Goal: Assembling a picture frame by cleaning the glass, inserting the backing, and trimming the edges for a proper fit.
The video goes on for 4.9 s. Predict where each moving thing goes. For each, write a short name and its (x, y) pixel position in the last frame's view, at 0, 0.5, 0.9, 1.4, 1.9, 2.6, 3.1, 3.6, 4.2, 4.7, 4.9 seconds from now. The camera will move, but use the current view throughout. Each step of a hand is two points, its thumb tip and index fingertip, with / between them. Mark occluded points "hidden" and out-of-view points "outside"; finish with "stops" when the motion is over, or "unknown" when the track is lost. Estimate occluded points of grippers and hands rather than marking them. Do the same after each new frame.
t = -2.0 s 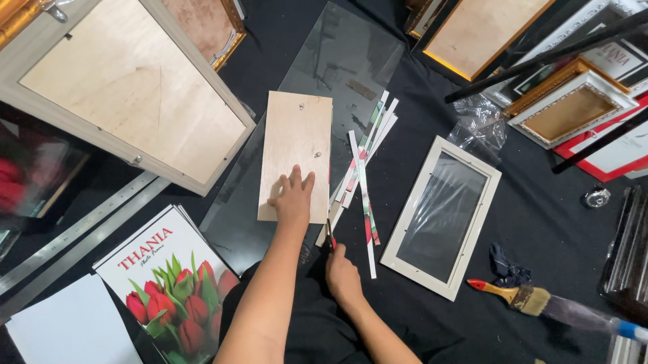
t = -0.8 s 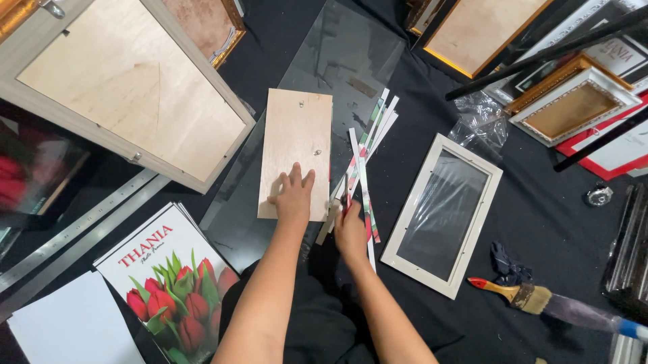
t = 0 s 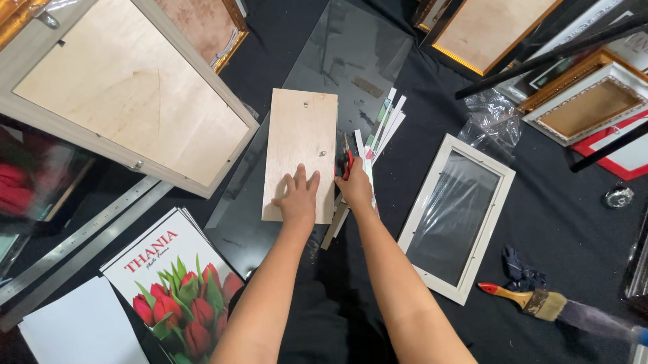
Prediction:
red utility knife: (348, 162) (348, 165) (340, 170) (335, 170) (345, 185) (338, 169) (338, 235) (338, 169) (341, 226) (337, 169) (335, 168)
right hand: (335, 179)/(349, 164) (340, 174)/(348, 173) (337, 178)/(340, 179) (335, 182)/(336, 183) (338, 194)/(342, 195) (335, 179)/(338, 181) (337, 245)/(341, 247) (336, 178)/(339, 181) (339, 236)/(342, 236) (334, 178)/(338, 183) (334, 176)/(336, 180)

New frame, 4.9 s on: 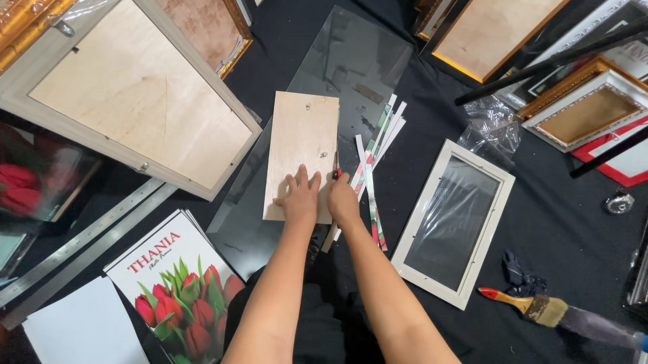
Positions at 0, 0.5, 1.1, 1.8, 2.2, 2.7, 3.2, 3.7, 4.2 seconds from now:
red utility knife: (336, 173) (357, 189) (357, 150) (357, 148) (355, 141) (357, 145) (339, 170) (339, 209) (337, 173)
right hand: (335, 181)/(337, 184) (347, 196)/(355, 195) (343, 160)/(355, 157) (340, 158)/(354, 159) (335, 148)/(354, 152) (344, 151)/(354, 154) (336, 182)/(340, 182) (340, 221)/(342, 222) (338, 185)/(339, 185)

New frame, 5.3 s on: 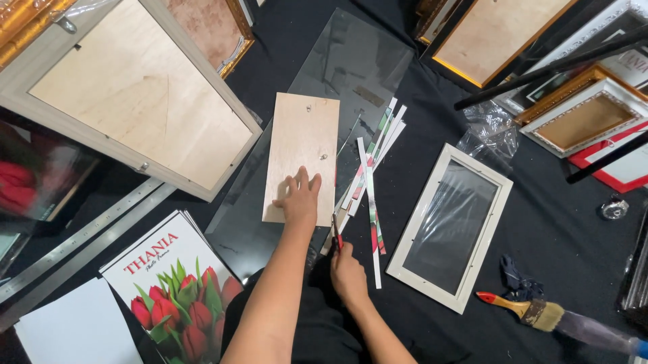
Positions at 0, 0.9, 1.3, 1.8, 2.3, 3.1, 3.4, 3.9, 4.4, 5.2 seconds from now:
red utility knife: (337, 240) (356, 171) (344, 210) (327, 205) (326, 196) (335, 213) (334, 228) (339, 216) (334, 213) (335, 224)
left hand: (300, 222)/(316, 176) (302, 214)/(319, 179) (301, 214)/(318, 179) (302, 213)/(317, 184) (303, 204)/(317, 177) stops
right hand: (336, 253)/(340, 254) (336, 183)/(355, 175) (327, 222)/(345, 210) (323, 220)/(333, 202) (319, 216)/(330, 200) (333, 228)/(337, 225) (331, 245)/(334, 242) (335, 229)/(340, 227) (332, 226)/(335, 227) (331, 238)/(335, 236)

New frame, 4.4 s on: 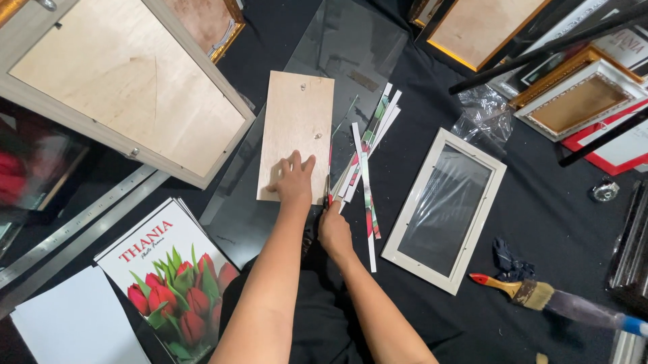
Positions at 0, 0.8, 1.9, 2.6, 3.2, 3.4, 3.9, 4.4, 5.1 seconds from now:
red utility knife: (329, 199) (330, 210) (353, 204) stops
tulip-printed insert card: hidden hidden (328, 122) (332, 129) (370, 203) (367, 210) (405, 240) (397, 262) (440, 208)
left hand: (298, 192)/(314, 160) (297, 191)/(314, 160) (280, 181)/(251, 172) (261, 174)/(259, 176) (309, 214)/(291, 161) (353, 232)/(350, 186) (404, 251)/(400, 266) (375, 243)/(367, 239) (366, 272)/(378, 225)
right hand: (326, 211)/(329, 212) (326, 224)/(329, 222) (330, 200)/(330, 191) (343, 174)/(347, 171) (409, 198)/(414, 183) (434, 222)/(432, 206) (440, 288)/(439, 275) (458, 297)/(460, 274) (480, 267)/(486, 249)

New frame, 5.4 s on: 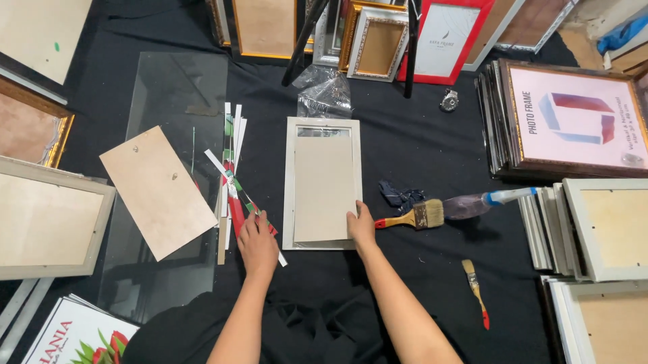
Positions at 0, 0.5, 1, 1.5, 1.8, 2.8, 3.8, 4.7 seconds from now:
left hand: (270, 238)/(262, 214) (296, 245)/(291, 221) (300, 251)/(299, 224) (300, 250)/(292, 222) (301, 249)/(293, 222) (300, 269)/(297, 236) (278, 226)/(266, 209) (282, 225)/(268, 205)
right hand: (348, 211)/(358, 201) (347, 207)/(355, 196) (343, 212)/(352, 200) (348, 222)/(357, 206) (350, 219)/(360, 204) (350, 249)/(348, 226) (364, 174)/(360, 167) (334, 84)/(342, 79)

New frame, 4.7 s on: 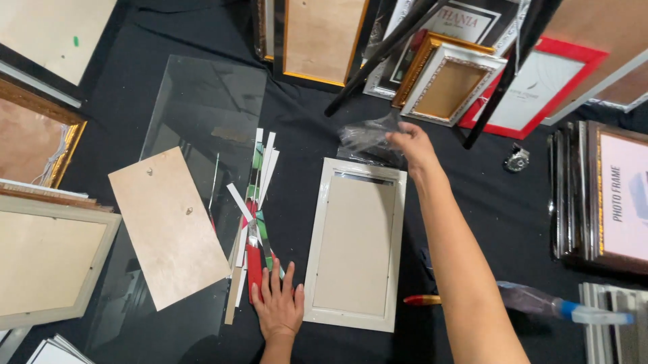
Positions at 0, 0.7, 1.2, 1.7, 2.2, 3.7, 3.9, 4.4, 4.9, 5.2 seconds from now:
plywood backing board: (169, 226) (169, 226) (169, 226) (169, 226) (169, 226) (169, 226) (169, 226) (169, 222) (175, 224) (184, 203)
clear plastic wrap: (371, 139) (358, 255) (357, 243) (352, 237) (355, 234) (353, 250) stops
left hand: (302, 288)/(289, 263) (298, 287)/(289, 265) (308, 291)/(290, 266) (314, 297)/(290, 265) (311, 293)/(289, 264) (271, 284)/(276, 261) (262, 276)/(262, 253) (194, 278)/(148, 294) (171, 274)/(148, 289) (162, 265)/(163, 271)
right hand: (389, 135)/(398, 126) (367, 335)/(363, 314) (330, 353)/(325, 314) (363, 206)/(371, 185) (333, 285)/(338, 254) (376, 310)/(374, 310) (376, 309)/(375, 306) (340, 307)/(339, 298) (220, 272)/(232, 248) (234, 271)/(246, 252)

